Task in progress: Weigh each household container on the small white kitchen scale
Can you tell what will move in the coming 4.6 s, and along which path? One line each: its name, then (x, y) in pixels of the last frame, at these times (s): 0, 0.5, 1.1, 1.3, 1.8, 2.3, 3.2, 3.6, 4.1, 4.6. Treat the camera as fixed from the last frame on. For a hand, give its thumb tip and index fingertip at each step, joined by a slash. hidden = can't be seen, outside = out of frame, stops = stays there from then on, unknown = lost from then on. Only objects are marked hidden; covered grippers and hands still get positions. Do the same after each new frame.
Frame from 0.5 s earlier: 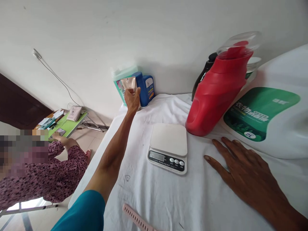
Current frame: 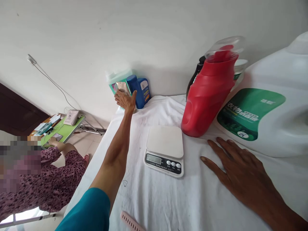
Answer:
beige conditioner tube: (125, 93) (125, 100) (156, 108) (163, 113) (167, 114) (166, 117) (166, 117) (168, 116) (243, 139) (253, 120)
left hand: (135, 92)/(121, 90) (123, 95)/(121, 101) (154, 99)/(150, 104) (165, 105)/(159, 111) (166, 114)/(165, 112) (137, 143)/(133, 132) (131, 118)/(133, 117) (142, 122)/(144, 122) (144, 124)/(146, 124) (145, 125)/(146, 124)
right hand: (212, 161)/(204, 144) (208, 159)/(210, 141) (206, 157)/(209, 141) (205, 157)/(209, 141) (206, 157)/(211, 141) (205, 156)/(211, 141) (184, 160)/(193, 148) (152, 131)/(171, 116) (187, 145)/(221, 138) (203, 134)/(244, 132)

